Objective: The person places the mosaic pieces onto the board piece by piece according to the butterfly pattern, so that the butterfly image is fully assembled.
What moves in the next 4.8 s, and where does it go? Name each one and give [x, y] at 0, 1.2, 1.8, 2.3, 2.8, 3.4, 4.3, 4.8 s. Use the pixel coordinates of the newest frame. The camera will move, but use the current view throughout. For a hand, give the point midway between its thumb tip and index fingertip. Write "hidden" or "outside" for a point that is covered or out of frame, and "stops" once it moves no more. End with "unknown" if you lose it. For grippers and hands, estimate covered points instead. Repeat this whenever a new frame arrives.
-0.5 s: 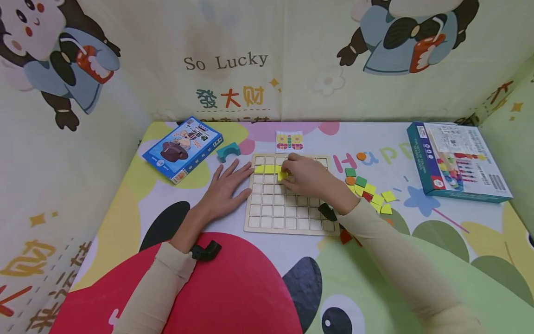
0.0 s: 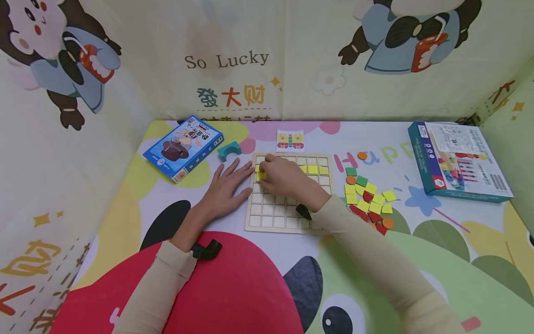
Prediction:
orange round tile: [362, 156] [362, 156] [362, 155] [361, 155] [359, 154] [297, 170] [270, 178] [270, 177]
right hand: [260, 178] [281, 171] [353, 154] [365, 157] [360, 158] [297, 174] [268, 181] [268, 183]

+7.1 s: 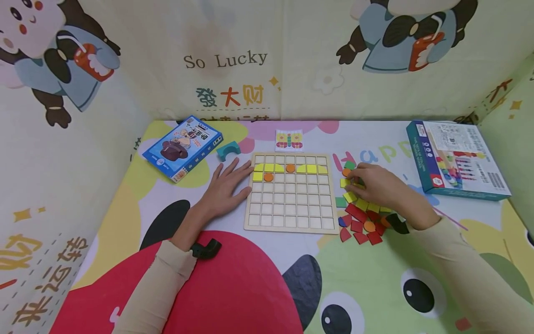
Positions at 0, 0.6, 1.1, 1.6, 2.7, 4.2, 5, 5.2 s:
yellow square tile: [345, 183] [333, 177] [283, 175] stops
green square tile: [350, 166] [350, 166] [350, 166] [350, 166] [350, 166] [295, 176] [290, 178] [290, 178]
right hand: [349, 188] [336, 184] [287, 181] [284, 182] [355, 171] [299, 179] [298, 180] [314, 177]

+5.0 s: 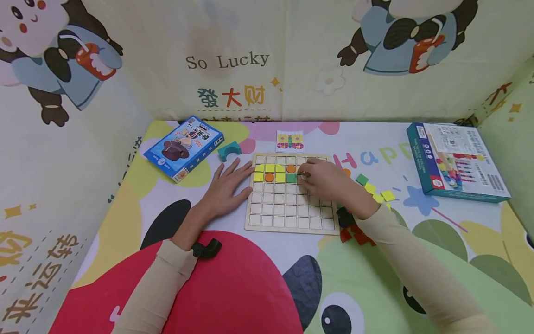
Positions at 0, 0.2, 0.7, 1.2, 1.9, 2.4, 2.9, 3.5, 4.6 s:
yellow square tile: [350, 198] [350, 198] [350, 198] [349, 196] [346, 189] [312, 181] [302, 178] stops
right hand: [299, 181] [315, 178] [345, 189] [353, 201] [349, 195] [316, 186] [303, 182] [323, 178] [362, 210]

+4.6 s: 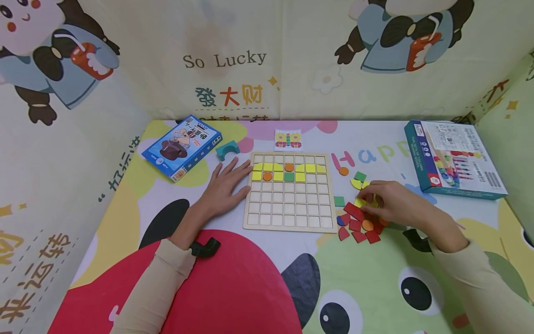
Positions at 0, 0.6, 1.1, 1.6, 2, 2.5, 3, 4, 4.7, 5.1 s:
orange round tile: [344, 171] [344, 171] [344, 171] [344, 169] [328, 170] [311, 176] stops
yellow square tile: [360, 202] [351, 193] [341, 184] [341, 185] [341, 185] hidden hidden [336, 180] [321, 177] [321, 177]
right hand: [360, 209] [352, 199] [345, 187] [343, 175] [329, 175] [310, 182] [330, 180] [340, 185] [324, 183] [328, 182]

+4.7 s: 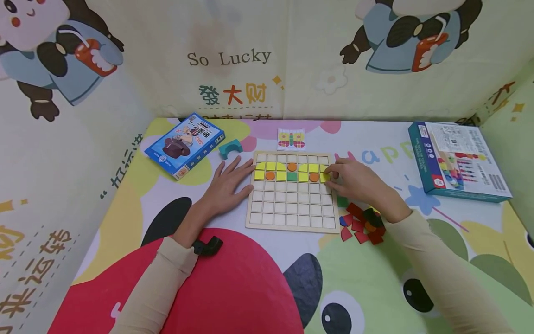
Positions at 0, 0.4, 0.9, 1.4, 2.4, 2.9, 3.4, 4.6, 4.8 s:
yellow quarter-circle tile: hidden hidden [358, 184] [358, 184] [358, 184] [353, 186] [345, 183] [259, 183] [259, 183]
right hand: [327, 183] [331, 182] [361, 182] [384, 189] [361, 191] [357, 192] [350, 189] [261, 189] [261, 189]

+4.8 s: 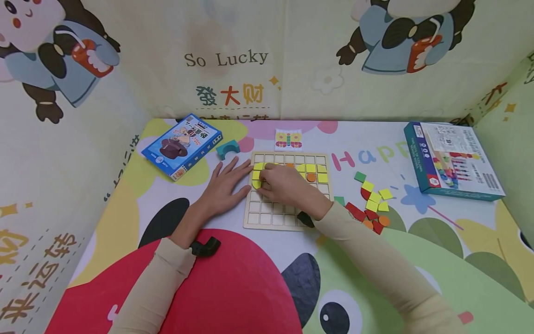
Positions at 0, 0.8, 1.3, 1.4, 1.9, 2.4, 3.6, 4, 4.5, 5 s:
yellow square tile: [367, 186] [367, 186] [367, 186] [367, 186] [367, 186] [367, 186] [369, 181] [363, 176] [302, 182] [269, 184]
right hand: [259, 189] [282, 186] [332, 183] [337, 185] [366, 190] [379, 192] [373, 187] [366, 184] [306, 186] [272, 188]

